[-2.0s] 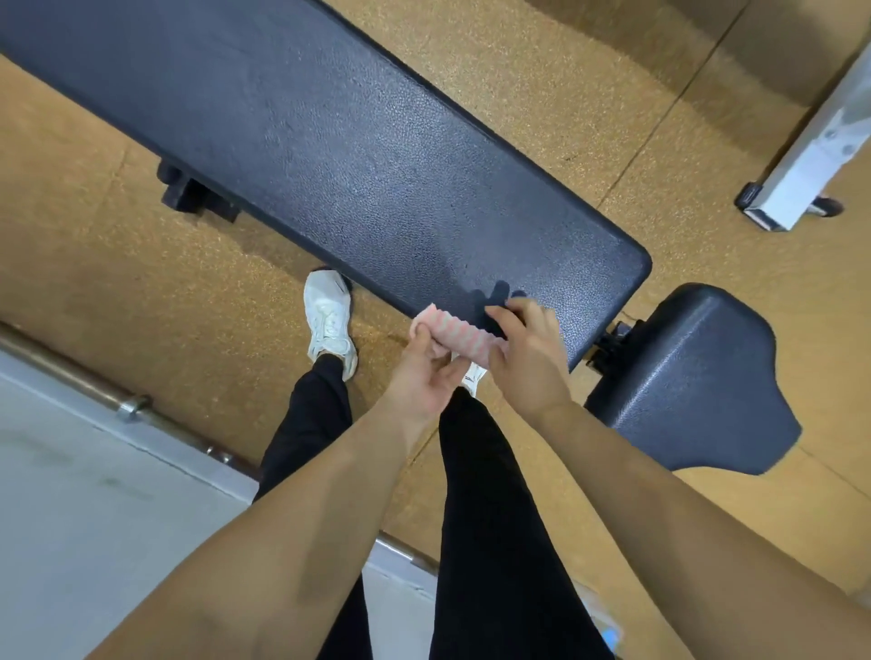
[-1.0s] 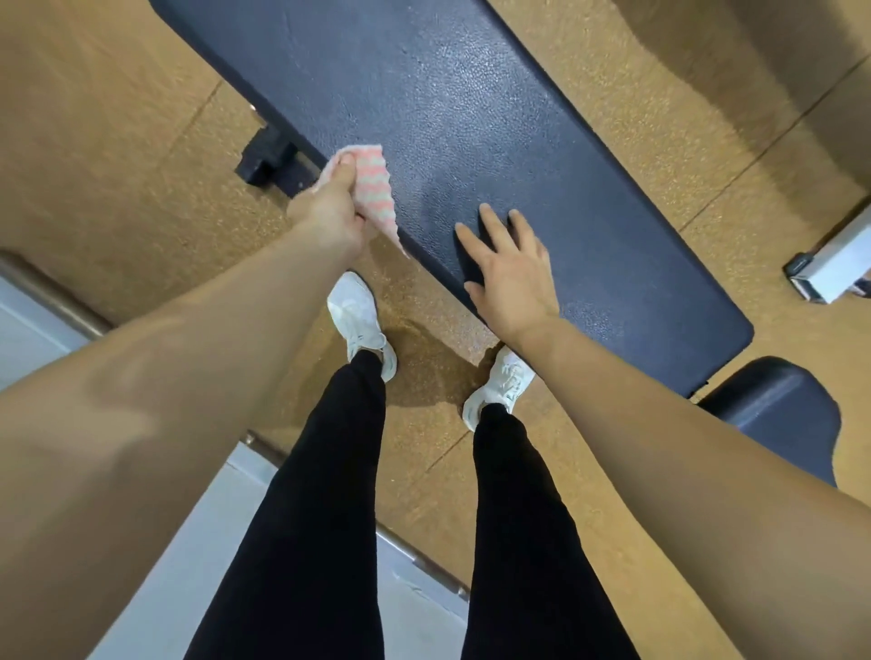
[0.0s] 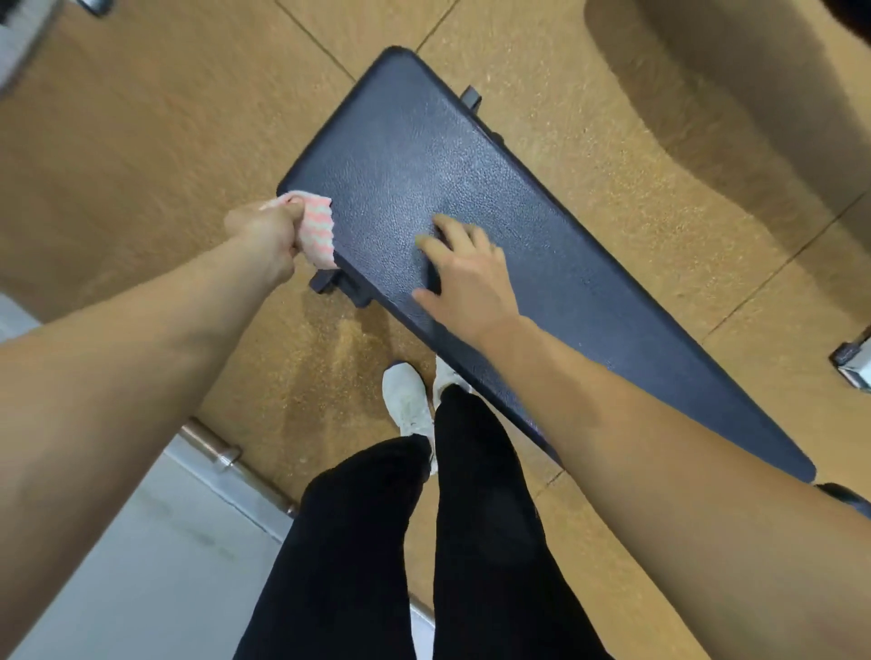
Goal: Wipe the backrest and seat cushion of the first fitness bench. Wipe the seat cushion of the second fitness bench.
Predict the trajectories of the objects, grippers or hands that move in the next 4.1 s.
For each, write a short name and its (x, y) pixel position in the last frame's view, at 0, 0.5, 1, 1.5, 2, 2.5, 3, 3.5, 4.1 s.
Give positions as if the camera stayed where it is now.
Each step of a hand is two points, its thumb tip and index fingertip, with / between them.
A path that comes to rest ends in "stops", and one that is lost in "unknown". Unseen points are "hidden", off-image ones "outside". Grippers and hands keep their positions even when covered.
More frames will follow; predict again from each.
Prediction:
pink and white striped rag: (312, 226) (327, 155) (324, 50) outside hidden hidden outside outside outside
left hand: (303, 206)/(305, 212) (336, 143)/(322, 122) (331, 37)/(309, 26) outside unknown
right hand: (418, 298)/(424, 247) (416, 293)/(408, 213) (353, 206)/(394, 160) outside unknown

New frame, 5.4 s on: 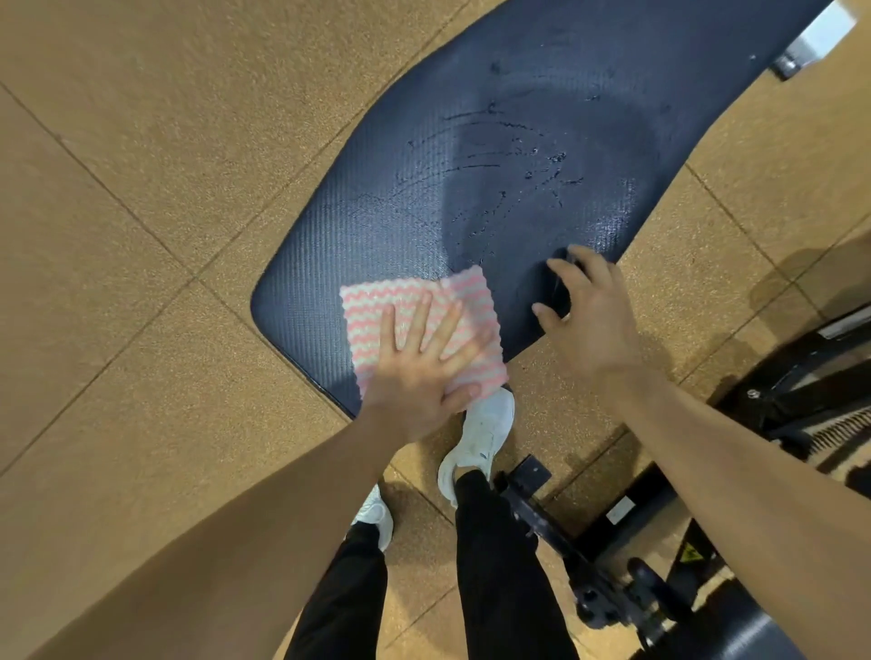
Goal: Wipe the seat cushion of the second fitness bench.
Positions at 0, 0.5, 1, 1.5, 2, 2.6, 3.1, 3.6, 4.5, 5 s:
pink and white striped rag: (422, 340) (388, 215) (508, 278) (442, 155) (524, 171) (501, 89) (598, 180) (561, 47) outside (727, 29)
left hand: (479, 384)/(481, 328) (448, 207)/(417, 151) (558, 325)/(571, 270) (491, 172)/(477, 104) (567, 221)/(584, 169) (566, 91)/(511, 17) (658, 228)/(655, 163) (623, 38)/outside outside (792, 70)/(815, 10)
right hand: (540, 306)/(557, 262) (560, 287)/(611, 215) (621, 275)/(615, 222) (612, 215)/(651, 153) (628, 197)/(643, 155) (673, 175)/(703, 116) (689, 164)/(723, 90) (741, 115)/(772, 43) (774, 58)/(769, 39) outside

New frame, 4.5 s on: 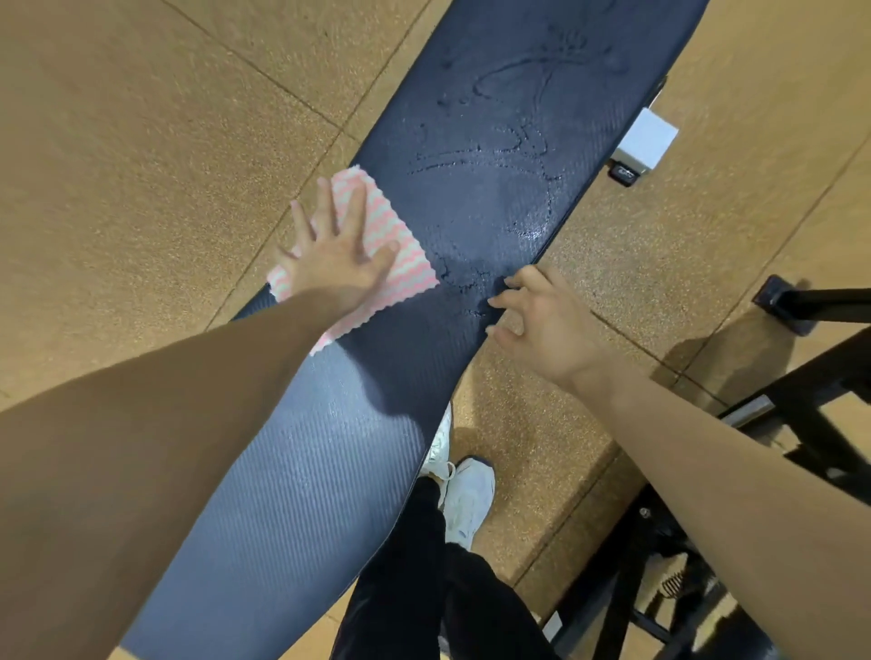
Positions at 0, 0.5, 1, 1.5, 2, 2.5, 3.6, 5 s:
pink and white striped rag: (354, 256) (457, 291) (424, 193) (495, 210) (440, 143) (499, 140) (547, 7) outside
left hand: (394, 244)/(359, 186) (521, 323)/(532, 264) (483, 175)/(442, 121) (554, 210)/(543, 149) (509, 158)/(469, 106) (548, 169)/(548, 105) (616, 11)/outside outside
right hand: (493, 326)/(495, 296) (560, 235)/(577, 181) (589, 186)/(631, 111) (613, 156)/(643, 80) (600, 157)/(636, 83) (629, 140)/(633, 95) (687, 16)/outside outside

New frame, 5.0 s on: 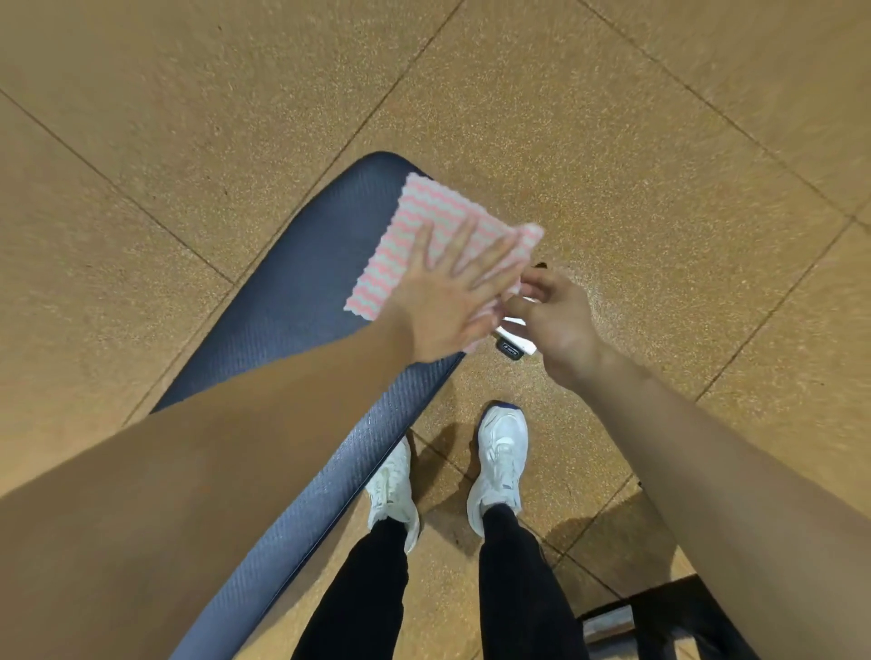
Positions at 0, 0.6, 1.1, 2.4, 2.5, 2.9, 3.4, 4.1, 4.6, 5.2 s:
pink and white striped rag: (442, 261) (406, 205) (351, 209) (193, 408) (178, 426) (100, 526) (22, 613) outside outside outside
left hand: (501, 315)/(519, 258) (399, 184)/(397, 145) (265, 327)/(231, 296) (118, 499)/(95, 483) (96, 525)/(60, 516) (32, 628)/outside outside outside outside outside
right hand: (503, 305)/(505, 275) (445, 236)/(457, 194) (325, 213)/(327, 171) (155, 450)/(164, 410) (143, 466)/(142, 427) (69, 570)/(71, 518) outside outside outside outside

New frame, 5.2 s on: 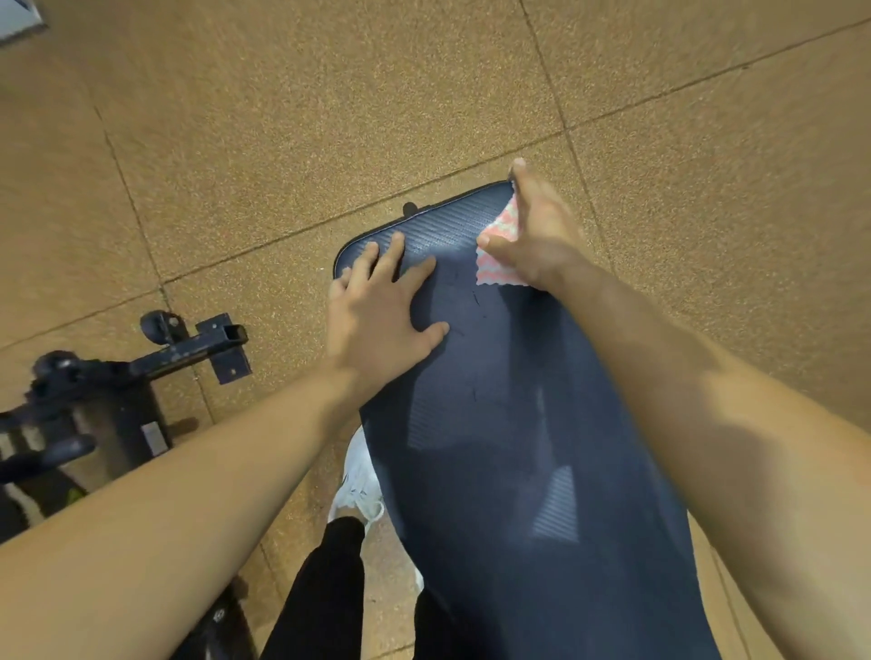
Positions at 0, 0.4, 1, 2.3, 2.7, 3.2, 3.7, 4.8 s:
pink and white striped rag: (506, 248) (470, 224) (464, 224) (375, 455) (375, 459) (413, 541) (480, 648) outside
left hand: (449, 322)/(429, 250) (358, 244)/(364, 227) (469, 242)/(475, 184) (397, 451)/(401, 464) (381, 463)/(374, 459) (431, 557)/(401, 542) outside/(470, 649) outside
right hand: (480, 236)/(517, 162) (395, 229)/(402, 192) (469, 264)/(474, 237) (479, 498)/(486, 437) (492, 554)/(503, 484) (519, 639)/(531, 582) outside/(561, 652) outside

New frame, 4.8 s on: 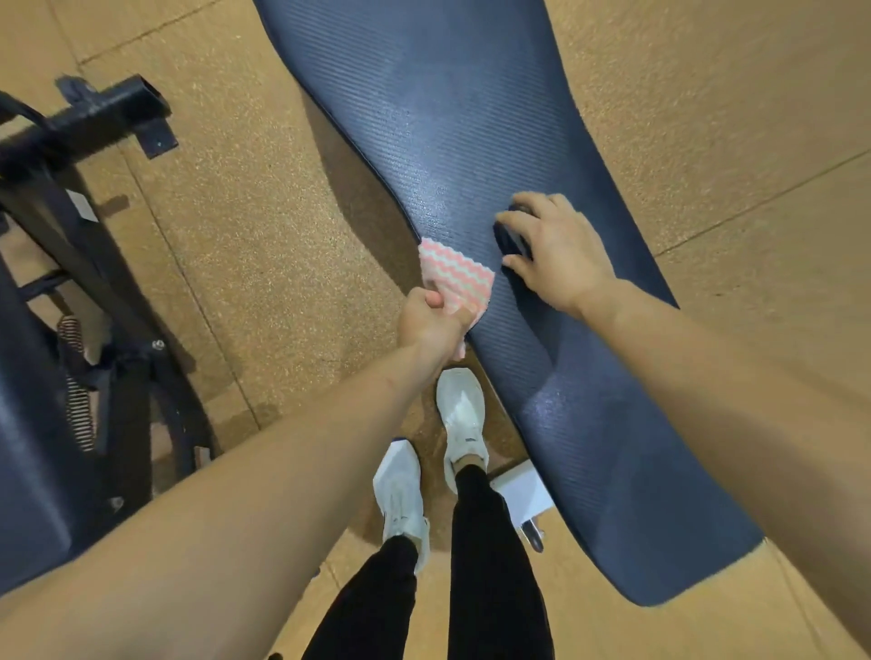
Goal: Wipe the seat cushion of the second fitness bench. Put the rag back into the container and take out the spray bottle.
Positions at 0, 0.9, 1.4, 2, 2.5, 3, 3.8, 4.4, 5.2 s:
pink and white striped rag: (456, 286) (532, 422) (601, 546) (724, 538) (660, 584) outside hidden hidden outside
left hand: (468, 311)/(443, 302) (548, 439)/(527, 442) (621, 575)/(608, 582) (702, 608)/(720, 562) (628, 618)/(634, 608) outside unknown
right hand: (505, 263)/(503, 221) (606, 420)/(592, 358) (661, 585)/(638, 520) (753, 545)/(741, 533) (682, 602)/(675, 598) outside unknown

